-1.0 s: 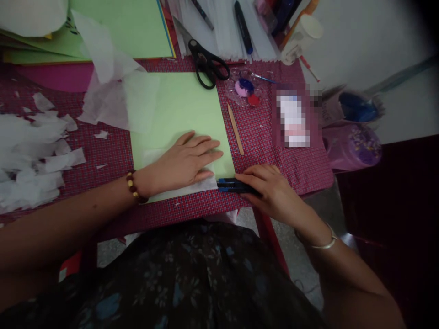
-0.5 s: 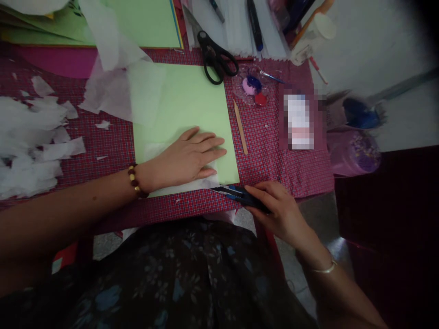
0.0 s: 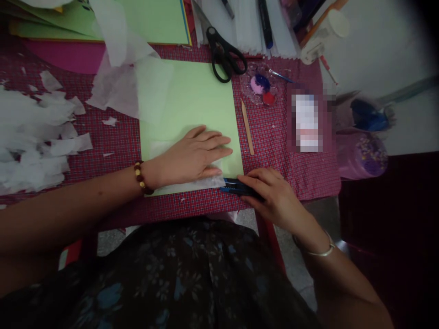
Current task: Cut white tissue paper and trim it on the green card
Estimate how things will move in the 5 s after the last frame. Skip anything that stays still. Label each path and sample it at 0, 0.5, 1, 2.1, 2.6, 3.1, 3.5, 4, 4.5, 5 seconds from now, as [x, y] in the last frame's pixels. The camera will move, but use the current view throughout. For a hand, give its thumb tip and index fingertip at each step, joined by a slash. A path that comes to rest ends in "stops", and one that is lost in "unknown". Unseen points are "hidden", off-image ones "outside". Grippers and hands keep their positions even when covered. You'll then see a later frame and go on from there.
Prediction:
blue and black utility knife: [238, 186] [239, 197] [238, 193] [237, 187] [233, 185] [234, 185] [233, 199] [236, 185] [237, 179] [238, 183]
left hand: [222, 171]/[232, 153] [220, 150]/[229, 148] [200, 185]/[210, 160] [201, 179]/[211, 157] [198, 173]/[204, 149] [198, 173]/[205, 148] [198, 173]/[207, 148] [201, 171]/[206, 148] [200, 168]/[205, 148] [199, 167]/[205, 148]
right hand: [244, 195]/[236, 178] [247, 206]/[240, 189] [245, 200]/[240, 184] [246, 195]/[240, 178] [243, 193]/[237, 178] [242, 192]/[232, 177] [245, 210]/[239, 192] [247, 193]/[236, 176] [248, 186]/[238, 170] [248, 188]/[237, 173]

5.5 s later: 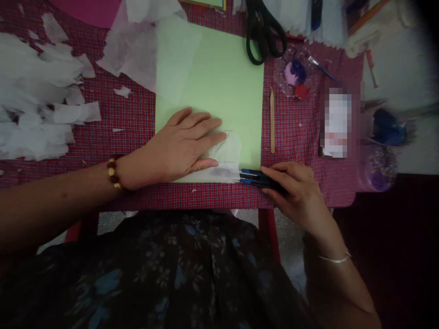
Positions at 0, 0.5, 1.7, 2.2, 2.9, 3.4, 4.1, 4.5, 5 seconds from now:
blue and black utility knife: [254, 178] [247, 182] [247, 182] [245, 192] [247, 187] [236, 190] [234, 193] [235, 188] [223, 183]
left hand: [216, 162]/[223, 137] [217, 176]/[223, 137] [216, 167]/[226, 138] [215, 165]/[227, 139] [215, 161]/[228, 138] [215, 165]/[225, 137] [196, 169]/[211, 142] [198, 166]/[211, 146] [197, 169]/[212, 141]
right hand: [265, 186]/[259, 169] [252, 188]/[253, 175] [253, 189]/[252, 179] [248, 202]/[252, 191] [249, 194]/[252, 185] [242, 199]/[242, 188] [241, 203]/[246, 192] [239, 195]/[242, 185] [229, 189]/[228, 178]

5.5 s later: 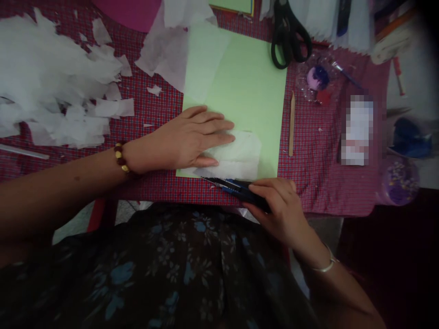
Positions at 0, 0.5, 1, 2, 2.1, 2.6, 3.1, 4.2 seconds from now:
blue and black utility knife: [236, 189] [236, 183] [228, 184] [280, 166] [284, 163] [292, 163] [283, 169] [284, 153]
folded white tissue sheet: [224, 155] [224, 155] [224, 155] [224, 155] [224, 155] [224, 155] [224, 155] [227, 147]
thin white tissue strip: hidden hidden hidden [221, 138] [226, 139] [231, 115] hidden hidden
left hand: [218, 165]/[233, 141] [219, 159]/[234, 144] [219, 165]/[233, 144] [218, 146]/[228, 140] [220, 147]/[228, 141] [245, 115]/[229, 118] [144, 36]/outside [221, 175]/[225, 165]
right hand: [245, 201]/[248, 189] [241, 189]/[242, 178] [234, 189]/[235, 179] [277, 186]/[288, 175] [283, 179]/[293, 170] [290, 179]/[302, 168] [287, 183]/[296, 166] [263, 166]/[261, 170]

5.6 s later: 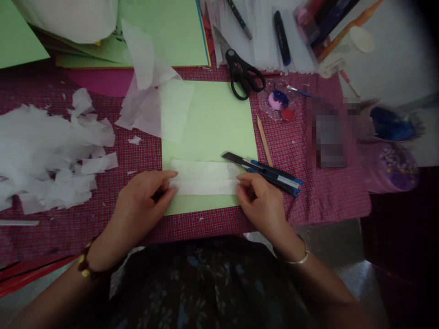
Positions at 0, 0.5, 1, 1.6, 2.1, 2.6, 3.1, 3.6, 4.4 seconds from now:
blue and black utility knife: [264, 172] [264, 172] [264, 172] [264, 172] [264, 172] [264, 172] [258, 169] [263, 173] [260, 197]
folded white tissue sheet: [206, 177] [204, 178] [205, 177] [203, 177] [204, 173] [202, 175] [213, 176] [217, 178] [222, 179]
left hand: [172, 185]/[177, 176] [170, 187]/[176, 178] [172, 182]/[177, 176] [175, 189]/[192, 175] [187, 199]/[210, 191] [170, 215]/[175, 191] [212, 187]/[209, 184] [227, 183]/[222, 187] [245, 189]/[243, 167]
right hand: [242, 187]/[236, 179] [241, 186]/[234, 181] [242, 184]/[235, 181] [241, 184]/[234, 176] [221, 210]/[216, 185] [220, 227]/[219, 193] [272, 192]/[270, 172] [280, 187]/[268, 166] [280, 209]/[266, 192]

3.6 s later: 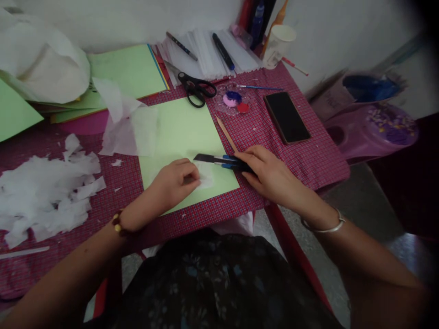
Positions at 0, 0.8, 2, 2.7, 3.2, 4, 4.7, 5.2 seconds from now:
blue and black utility knife: [230, 163] [235, 185] [237, 200] [242, 194] [233, 189] [230, 181] [235, 190] [238, 190]
folded white tissue sheet: [195, 178] [199, 178] [192, 191] [192, 191] [192, 191] [193, 183] [200, 187] [196, 185]
left hand: [198, 179]/[195, 184] [212, 179]/[210, 162] [218, 177]/[223, 156] [206, 153]/[213, 153] [155, 173]/[162, 161] [190, 182]/[189, 166] [207, 176]/[209, 156] [208, 186]/[208, 160]
right hand: [245, 171]/[230, 155] [253, 191]/[237, 179] [255, 213]/[242, 193] [256, 206]/[243, 186] [250, 200]/[235, 182] [246, 187]/[229, 174] [249, 196]/[233, 182] [250, 196]/[236, 182]

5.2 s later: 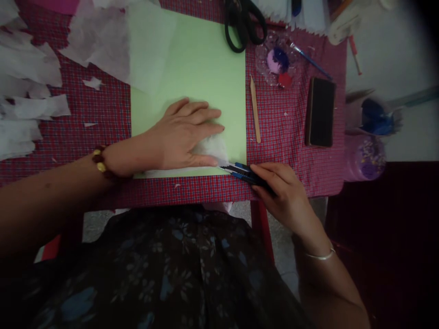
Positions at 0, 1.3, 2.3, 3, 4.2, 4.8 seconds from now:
blue and black utility knife: [245, 175] [236, 166] [235, 181] [230, 172] [230, 172] [219, 181]
folded white tissue sheet: [197, 154] [189, 161] [190, 165] stops
left hand: [217, 161]/[222, 129] [225, 148]/[237, 120] [216, 152]/[229, 131] [213, 152]/[225, 132] [217, 153]/[225, 132] [213, 152]/[225, 132]
right hand: [255, 185]/[249, 166] [246, 176]/[236, 158] [248, 195]/[241, 174] [241, 182]/[229, 163] [241, 184]/[231, 164] [231, 196]/[222, 174]

